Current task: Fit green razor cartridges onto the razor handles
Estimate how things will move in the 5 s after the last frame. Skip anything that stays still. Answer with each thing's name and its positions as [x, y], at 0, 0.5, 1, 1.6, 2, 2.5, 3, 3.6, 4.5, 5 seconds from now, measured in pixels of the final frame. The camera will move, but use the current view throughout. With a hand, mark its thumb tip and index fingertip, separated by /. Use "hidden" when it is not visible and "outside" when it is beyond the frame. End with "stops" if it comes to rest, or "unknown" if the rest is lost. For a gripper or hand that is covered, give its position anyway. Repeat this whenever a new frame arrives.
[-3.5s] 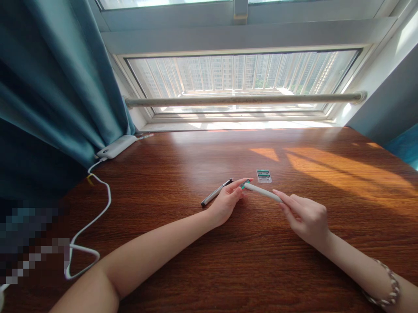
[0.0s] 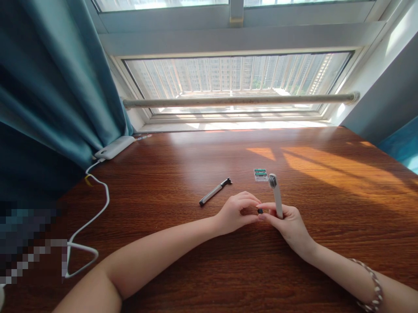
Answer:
white toothbrush: [278, 200] [277, 200] [273, 199] [263, 191] [258, 191] [258, 193] [261, 189] [261, 188] [259, 190] [256, 195]
green and black razor cartridge: [260, 211] [260, 210] [245, 194] [236, 192] [237, 192] [237, 193] [236, 189] [237, 191] [237, 193] [232, 194]
left hand: [262, 219]/[266, 213] [261, 215]/[265, 209] [247, 201]/[250, 198] [238, 198]/[241, 197] [239, 199]/[241, 199] [238, 198]/[240, 197] [236, 195]/[239, 192] stops
right hand: [260, 216]/[257, 210] [263, 213]/[259, 207] [278, 209]/[271, 198] [277, 202]/[266, 188] [276, 202]/[264, 189] [275, 203]/[264, 190] [277, 201]/[266, 188] [276, 200]/[267, 188] [275, 201]/[267, 189] [274, 203]/[265, 191]

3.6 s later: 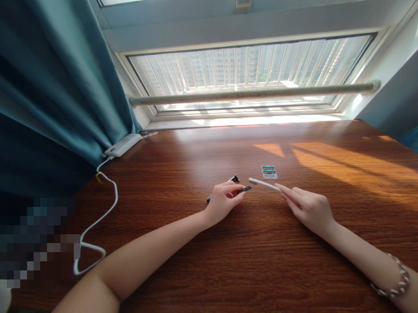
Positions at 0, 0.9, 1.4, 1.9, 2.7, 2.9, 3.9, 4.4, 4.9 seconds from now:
white toothbrush: [270, 186] [269, 188] [266, 193] [272, 194] [274, 198] [273, 198] [269, 190] stops
green and black razor cartridge: [246, 189] [245, 191] [241, 192] [255, 201] [263, 203] [262, 203] [247, 187] stops
left hand: [245, 194]/[247, 190] [245, 194]/[247, 192] [245, 195]/[247, 192] [255, 206]/[259, 200] [256, 205]/[259, 201] [255, 204]/[257, 199] [245, 192]/[244, 189] stops
right hand: [287, 198]/[277, 186] [286, 200]/[277, 187] [285, 202]/[275, 189] [273, 206]/[267, 198] [272, 210]/[268, 206] [271, 210]/[268, 204] [283, 201]/[276, 189] stops

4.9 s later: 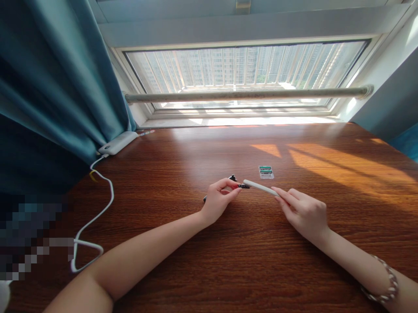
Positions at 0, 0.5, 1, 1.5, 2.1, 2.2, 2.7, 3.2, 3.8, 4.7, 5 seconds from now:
white toothbrush: [266, 190] [265, 190] [266, 189] [264, 198] [275, 206] stops
green and black razor cartridge: [243, 186] [240, 185] [240, 184] [246, 191] [261, 206] [260, 203] [272, 170] [268, 172] [268, 176] stops
green and black razor cartridge: [265, 168] [265, 168] [265, 168] [265, 168] [265, 168] [265, 168] [265, 168] [265, 168] [265, 168] [270, 164] [277, 171]
left hand: [240, 190]/[240, 188] [239, 188]/[239, 187] [238, 187]/[238, 186] [242, 192]/[242, 190] [252, 208]/[255, 206] [254, 210]/[257, 207] [267, 201]/[268, 201] [269, 186]/[265, 160] [266, 181]/[266, 161] stops
right hand: [280, 199]/[274, 188] [279, 200]/[273, 189] [280, 199]/[275, 189] [275, 203]/[268, 196] [266, 209]/[259, 205] [264, 208]/[259, 205] [276, 173]/[271, 169] [268, 171]/[267, 172] [269, 168]/[270, 169] [275, 165]/[276, 167] [278, 166]/[279, 168]

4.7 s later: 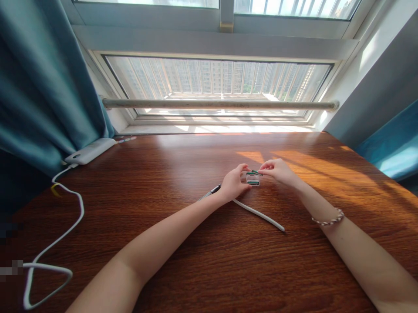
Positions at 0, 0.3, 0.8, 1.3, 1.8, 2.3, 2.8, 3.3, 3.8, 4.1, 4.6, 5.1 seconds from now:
white toothbrush: [259, 214] [259, 214] [259, 214] [259, 214] [259, 214] [259, 214] [259, 214] [252, 194] [248, 192] [246, 195] [247, 193] [243, 199]
green and black razor cartridge: [255, 172] [262, 178] [261, 177] [260, 176] [260, 175] [253, 176] [237, 198] [224, 191] stops
left hand: [251, 187]/[250, 168] [252, 188]/[251, 167] [253, 190]/[254, 168] [252, 189]/[253, 170] [251, 188]/[250, 170] [250, 172]/[255, 174] [233, 201]/[242, 192] [223, 197]/[229, 182] [223, 196]/[226, 183] [222, 196]/[226, 183] [223, 196]/[225, 182] [227, 200]/[228, 186]
right hand: [259, 173]/[260, 174] [262, 174]/[263, 175] [257, 173]/[256, 174] [255, 177]/[255, 178] [260, 177]/[262, 175] [254, 178]/[253, 174] [246, 200]/[245, 190] [262, 201]/[262, 203] [262, 206]/[251, 196] stops

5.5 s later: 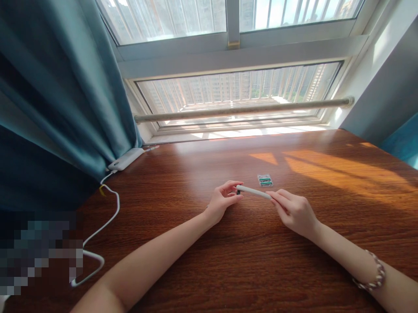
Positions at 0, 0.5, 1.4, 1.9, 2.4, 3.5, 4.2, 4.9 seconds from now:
white toothbrush: [259, 193] [260, 192] [260, 195] [261, 199] [253, 225] [261, 190] stops
green and black razor cartridge: [238, 190] [239, 189] [239, 192] [249, 205] [255, 212] [242, 193] [240, 189] [243, 191]
left hand: [243, 198]/[243, 186] [241, 196]/[238, 180] [243, 201]/[238, 185] [252, 219]/[249, 193] [255, 226]/[256, 194] [244, 201]/[238, 182] [242, 196]/[237, 181] [244, 200]/[239, 182]
right hand: [275, 202]/[266, 194] [276, 202]/[267, 195] [275, 204]/[268, 197] [265, 213]/[256, 203] [267, 228]/[250, 219] [277, 198]/[268, 190] [274, 199]/[266, 191] [274, 199]/[266, 193]

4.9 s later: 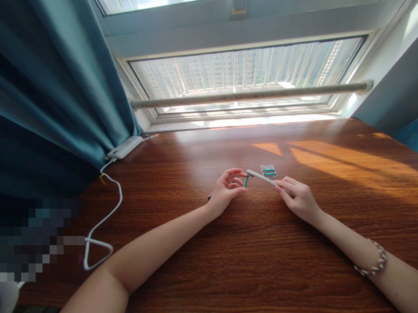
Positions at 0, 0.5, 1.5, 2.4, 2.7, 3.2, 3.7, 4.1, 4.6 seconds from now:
white toothbrush: [266, 180] [266, 180] [264, 193] [267, 185] [266, 186] [267, 182] [273, 176] [276, 182] [277, 191]
green and black razor cartridge: [246, 182] [246, 182] [246, 184] [246, 186] [244, 185] [245, 187] [249, 188] [260, 203] [260, 206]
left hand: [247, 191]/[241, 172] [247, 191]/[241, 172] [250, 196]/[242, 172] [249, 195]/[241, 172] [249, 195]/[240, 172] [250, 197]/[241, 173] [252, 200]/[247, 176] [259, 214]/[263, 194] [260, 211]/[264, 215]
right hand: [278, 190]/[269, 185] [279, 191]/[271, 185] [277, 199]/[270, 194] [279, 194]/[272, 189] [279, 194]/[272, 189] [279, 193]/[273, 185] [275, 190]/[266, 186] [268, 198]/[262, 198] [267, 205]/[261, 206]

